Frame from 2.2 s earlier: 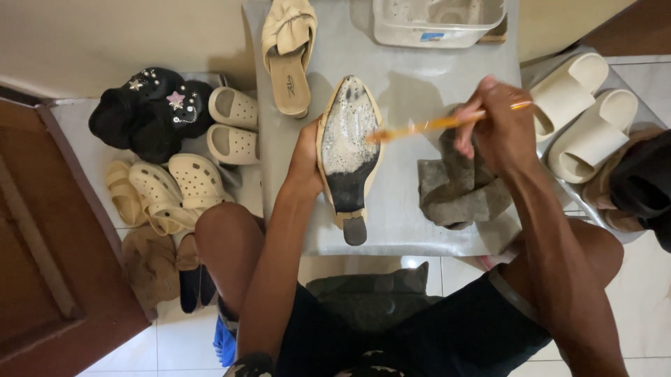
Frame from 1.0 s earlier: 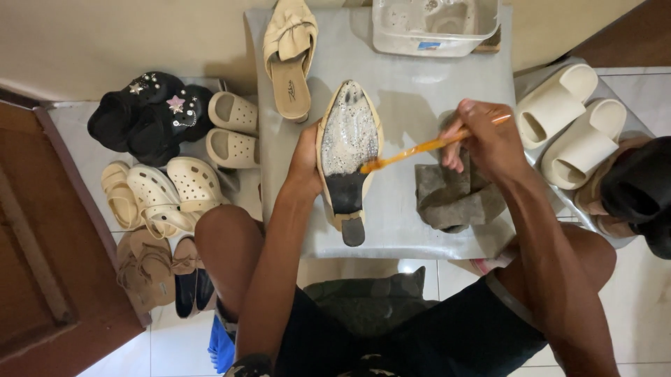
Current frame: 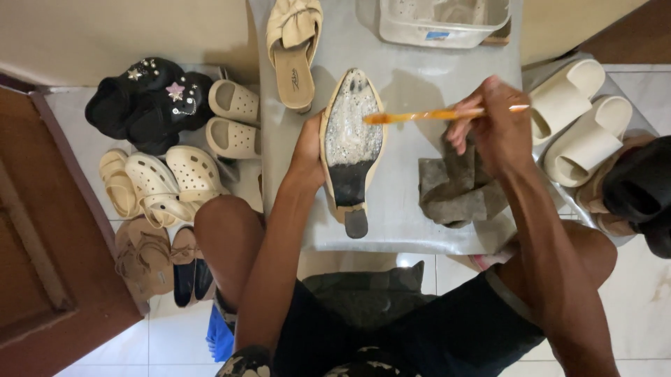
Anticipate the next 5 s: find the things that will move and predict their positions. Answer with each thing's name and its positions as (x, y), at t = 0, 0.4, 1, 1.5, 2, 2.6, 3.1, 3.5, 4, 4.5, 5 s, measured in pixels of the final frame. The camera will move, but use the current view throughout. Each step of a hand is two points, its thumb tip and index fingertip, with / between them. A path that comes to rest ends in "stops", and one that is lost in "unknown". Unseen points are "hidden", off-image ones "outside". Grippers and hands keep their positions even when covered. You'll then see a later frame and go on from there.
orange toothbrush: (446, 114) (426, 134) (430, 110) (411, 132) (414, 115) (408, 121) (414, 116) (408, 116) (404, 137) (410, 121) (410, 125)
right hand: (479, 85)/(451, 120) (463, 89)/(437, 123) (473, 74)/(442, 103) (449, 88)/(429, 117) (447, 85)/(427, 118) (440, 91)/(418, 119) (449, 86)/(424, 116) (453, 83)/(423, 111) (440, 103)/(418, 131) (443, 97)/(420, 122) (442, 101)/(419, 125)

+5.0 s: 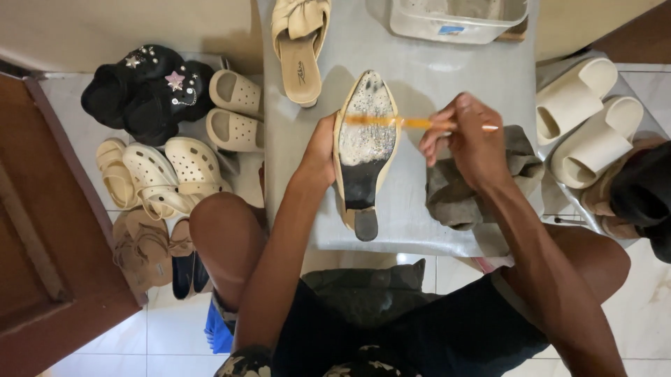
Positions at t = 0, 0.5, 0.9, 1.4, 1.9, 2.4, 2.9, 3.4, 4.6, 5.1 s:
orange toothbrush: (424, 124) (410, 148) (424, 125) (418, 145) (411, 147) (436, 119) (428, 127) (421, 146) (427, 139) (435, 128)
right hand: (459, 100)/(433, 124) (447, 113)/(424, 138) (459, 104)/(433, 124) (458, 108)/(434, 131) (447, 117)/(427, 141) (474, 104)/(448, 121) (475, 99)/(445, 123) (459, 109)/(438, 132) (471, 106)/(444, 131) (473, 101)/(448, 128)

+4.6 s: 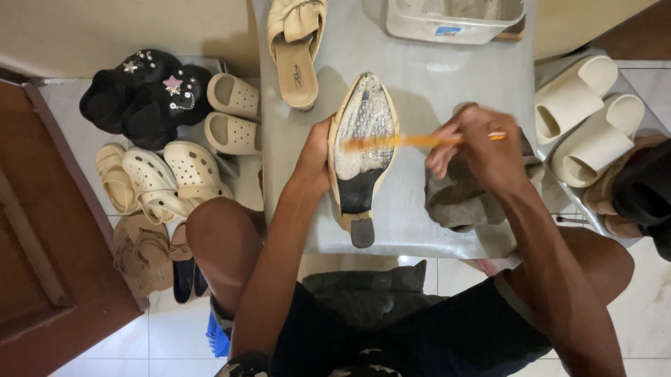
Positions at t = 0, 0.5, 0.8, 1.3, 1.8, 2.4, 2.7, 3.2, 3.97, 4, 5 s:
orange toothbrush: (424, 140) (432, 129) (426, 132) (429, 134) (423, 154) (433, 155) (437, 152) (458, 119) (461, 142) (462, 133) (461, 117)
right hand: (468, 107)/(441, 132) (470, 101)/(444, 129) (466, 104)/(438, 136) (481, 101)/(434, 133) (470, 107)/(430, 147) (476, 106)/(445, 147) (483, 105)/(443, 146) (507, 98)/(461, 127) (514, 95)/(471, 141) (523, 93)/(472, 132) (525, 83)/(483, 125)

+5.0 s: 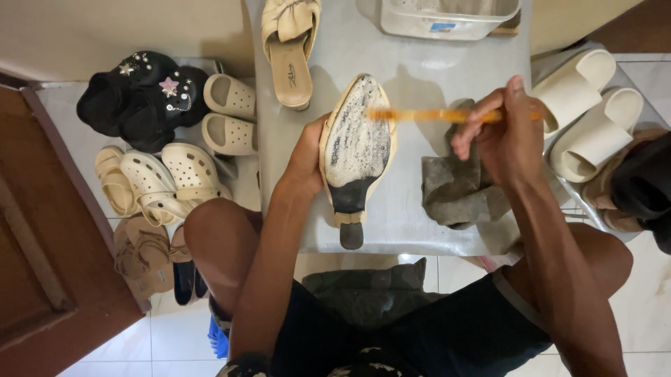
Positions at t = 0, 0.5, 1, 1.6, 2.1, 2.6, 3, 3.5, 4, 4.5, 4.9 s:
orange toothbrush: (454, 115) (462, 102) (453, 113) (442, 110) (447, 125) (456, 136) (455, 120) (447, 130) (451, 141) (450, 134) (451, 123)
left hand: (340, 114)/(361, 120) (342, 114)/(360, 124) (346, 121)/(352, 131) (342, 121)/(348, 128) (336, 118)/(338, 130) (341, 110)/(351, 122) (332, 109)/(343, 125) (334, 110)/(344, 126) (332, 113)/(339, 126) (326, 108)/(336, 124) (321, 105)/(333, 124)
right hand: (516, 79)/(476, 122) (532, 70)/(482, 109) (515, 67)/(480, 109) (502, 72)/(466, 109) (522, 71)/(469, 124) (523, 78)/(477, 134) (534, 76)/(475, 125) (517, 77)/(473, 122) (518, 77)/(480, 133) (520, 80)/(475, 141) (526, 76)/(474, 129)

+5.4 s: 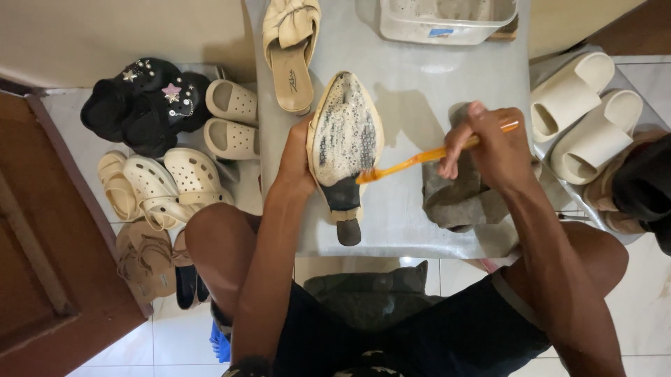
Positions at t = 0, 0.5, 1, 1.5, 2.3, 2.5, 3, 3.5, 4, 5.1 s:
orange toothbrush: (438, 153) (445, 132) (452, 115) (433, 139) (429, 121) (431, 122) (405, 159) (410, 145) (403, 163) (402, 162)
left hand: (326, 111)/(345, 117) (327, 107)/(342, 117) (327, 104)/(339, 118) (319, 104)/(334, 115) (335, 104)/(361, 107) (335, 105)/(357, 105) (333, 105)/(358, 103) (330, 106)/(356, 105) stops
right hand: (481, 98)/(453, 152) (496, 88)/(458, 151) (514, 82)/(466, 133) (488, 91)/(450, 138) (483, 83)/(448, 136) (492, 85)/(448, 133) (451, 113)/(422, 167) (461, 110)/(425, 165) (440, 118)/(419, 172) (435, 120)/(418, 169)

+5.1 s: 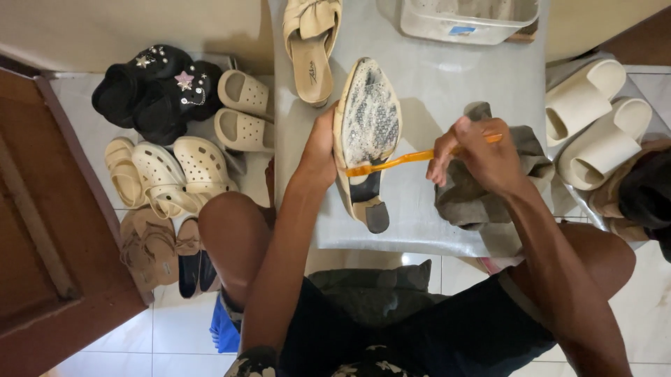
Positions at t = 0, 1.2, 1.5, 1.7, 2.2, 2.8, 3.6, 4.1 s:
orange toothbrush: (425, 155) (433, 147) (488, 105) (576, 15) (526, 16) (526, 34) (467, 129) (432, 154)
right hand: (461, 114)/(440, 163) (467, 110)/(441, 158) (559, 65)/(509, 123) (652, 8)/(588, 26) outside/(524, 13) (572, 18)/(519, 42) (546, 106)/(496, 131) (480, 131)/(442, 168)

